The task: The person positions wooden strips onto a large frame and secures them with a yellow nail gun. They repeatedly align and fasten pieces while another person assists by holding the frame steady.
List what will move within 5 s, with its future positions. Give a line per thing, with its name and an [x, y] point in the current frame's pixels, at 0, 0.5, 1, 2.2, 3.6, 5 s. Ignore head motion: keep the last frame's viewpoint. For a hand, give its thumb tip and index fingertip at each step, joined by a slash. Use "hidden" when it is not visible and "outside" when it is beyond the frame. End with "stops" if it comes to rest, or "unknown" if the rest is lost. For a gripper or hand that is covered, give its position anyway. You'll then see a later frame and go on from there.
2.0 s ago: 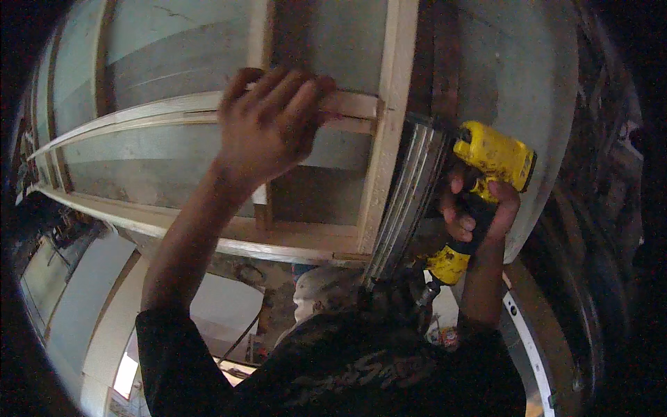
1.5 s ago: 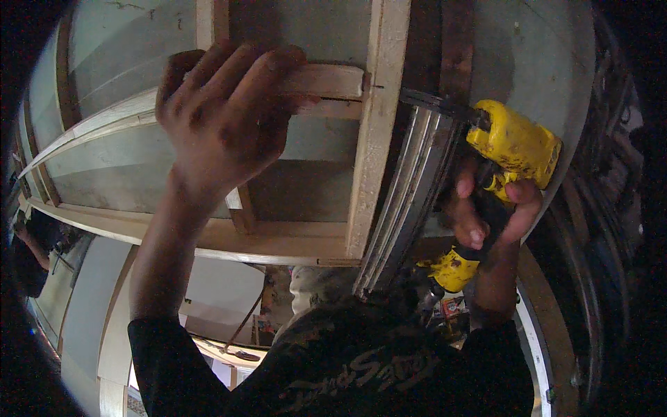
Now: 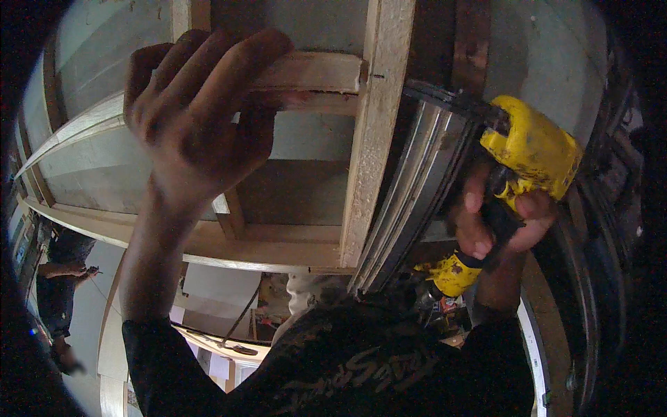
yellow nail gun: [492, 175] [498, 177] [482, 176] [453, 111] [472, 150] [477, 159]
long wooden strip: [85, 119] [70, 117] [18, 174] hidden hidden hidden
left hand: [242, 86]/[271, 39] [251, 83]/[280, 38] [326, 105]/[333, 60] [245, 52]/[239, 21] [323, 100]/[324, 58] [323, 83]/[314, 50]
right hand: [534, 205]/[465, 192] [538, 201]/[472, 192] [536, 171]/[480, 171] [481, 107]/[440, 98] [505, 144]/[461, 147] [512, 148]/[463, 145]

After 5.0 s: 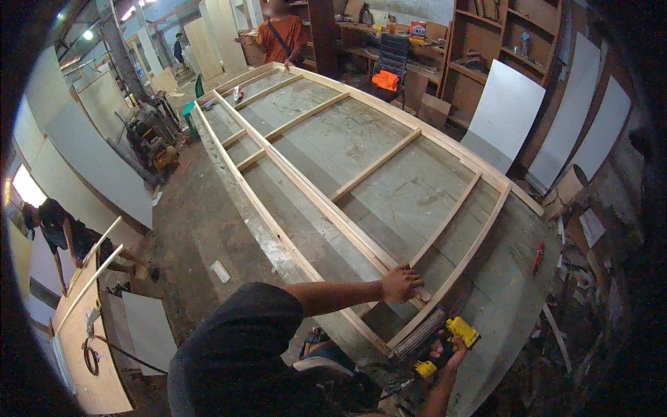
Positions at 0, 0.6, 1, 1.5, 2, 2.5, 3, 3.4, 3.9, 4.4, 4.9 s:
yellow nail gun: [445, 339] [446, 339] [444, 340] [445, 339] [446, 340] [446, 330] [453, 329] stops
long wooden strip: [274, 151] [274, 151] [281, 154] [279, 152] [280, 152] [316, 179] [378, 227] [387, 235] [391, 235] [393, 237] [398, 242]
left hand: [415, 295]/[420, 285] [416, 295]/[421, 285] [413, 297]/[420, 286] [416, 300]/[421, 288] [414, 299]/[421, 287] [410, 286]/[416, 279] [412, 282]/[421, 275] stops

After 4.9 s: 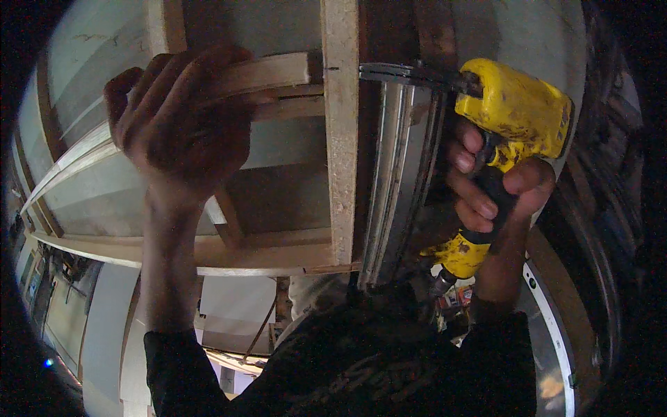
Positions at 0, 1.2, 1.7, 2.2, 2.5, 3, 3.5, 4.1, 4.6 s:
long wooden strip: [75, 150] [59, 160] [51, 164] [81, 142] [83, 137] [84, 134] [82, 124] [78, 130] [38, 188]
left hand: [245, 92]/[237, 56] [247, 85]/[247, 52] [246, 83]/[246, 53] [222, 97]/[235, 49] [221, 100]/[234, 53] [238, 97]/[235, 52] [231, 89]/[234, 54] [246, 91]/[236, 57] [239, 83]/[249, 54]
right hand: [521, 185]/[475, 137] [517, 179]/[471, 134] [519, 177]/[461, 129] [528, 184]/[471, 129] [525, 189]/[465, 139] [526, 194]/[467, 139] [521, 191]/[471, 139] [517, 190]/[468, 136] [522, 168]/[452, 116]

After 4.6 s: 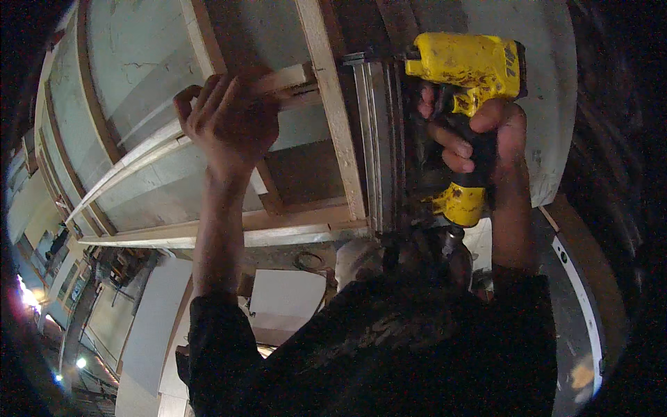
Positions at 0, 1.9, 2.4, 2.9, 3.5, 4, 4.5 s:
yellow nail gun: [443, 102] [451, 107] [447, 107] [444, 106] [445, 105] [444, 106] [462, 100]
long wooden strip: [117, 168] [155, 125] [159, 123] [161, 126] [123, 163] [131, 156] [142, 144]
left hand: [263, 92]/[265, 72] [275, 98]/[266, 71] [270, 97]/[262, 69] [260, 101]/[260, 69] [280, 88]/[270, 74] [264, 93]/[267, 71] [262, 96]/[265, 71]
right hand: [490, 117]/[422, 88] [500, 140]/[440, 105] [496, 142]/[436, 106] [491, 144]/[433, 105] [491, 128]/[428, 99] [491, 129]/[428, 97] [506, 132]/[447, 89]

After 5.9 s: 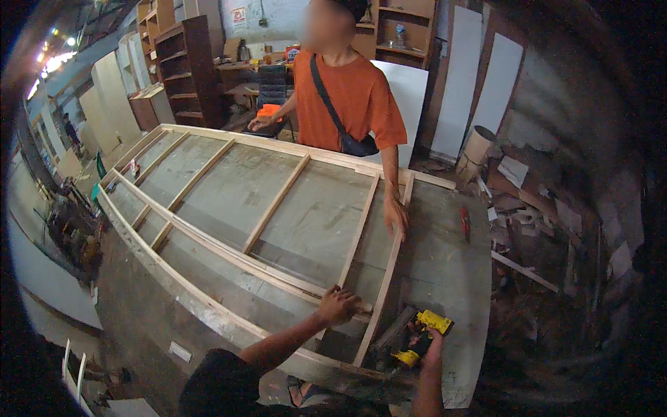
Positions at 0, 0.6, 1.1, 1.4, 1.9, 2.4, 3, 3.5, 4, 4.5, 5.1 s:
long wooden strip: [177, 220] [166, 221] [168, 221] [168, 220] [170, 223] [171, 225] [199, 232] [212, 236] [211, 236] [215, 239] [251, 251]
left hand: [355, 312]/[358, 300] [367, 307]/[363, 296] [370, 310]/[363, 298] [371, 316]/[365, 299] [372, 318]/[366, 298] [372, 319]/[365, 300] [355, 311]/[349, 295] [354, 311]/[347, 295] [353, 311]/[349, 293] [353, 310]/[351, 292] [348, 302]/[351, 291]
right hand: [430, 328]/[420, 323] [435, 318]/[421, 315] [436, 319]/[423, 316] [437, 318]/[424, 316] [437, 318]/[423, 316] [437, 319]/[424, 316] [438, 314]/[427, 312] [440, 318]/[430, 316] stops

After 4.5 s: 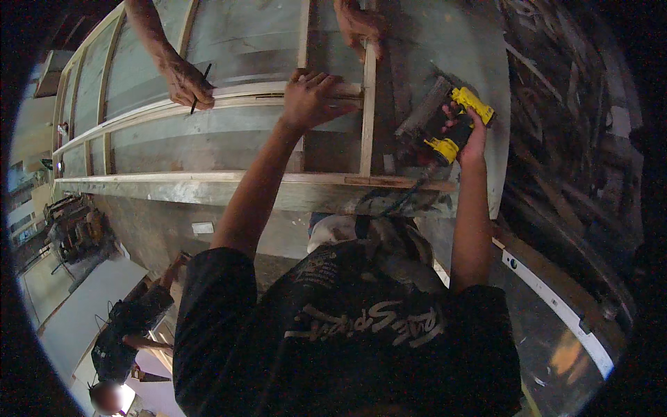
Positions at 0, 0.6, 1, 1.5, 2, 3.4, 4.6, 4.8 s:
yellow nail gun: [453, 116] [457, 121] [460, 124] [465, 130] [471, 138] [465, 139] [461, 120] [463, 120]
long wooden strip: [130, 117] [173, 95] [253, 75] [282, 72] [299, 69] [190, 68] [91, 140] [91, 141]
left hand: [351, 106]/[340, 81] [341, 96]/[340, 80] [338, 98]/[340, 85] [333, 102]/[332, 85] [332, 102]/[334, 89] [336, 114]/[334, 103] [374, 108]/[363, 87] [368, 108]/[356, 80]
right hand: [469, 109]/[454, 103] [474, 112]/[457, 107] [480, 114]/[460, 107] [488, 124]/[463, 112] [493, 134]/[470, 119] [491, 139]/[470, 132] [481, 116]/[466, 112] [483, 117]/[467, 112]

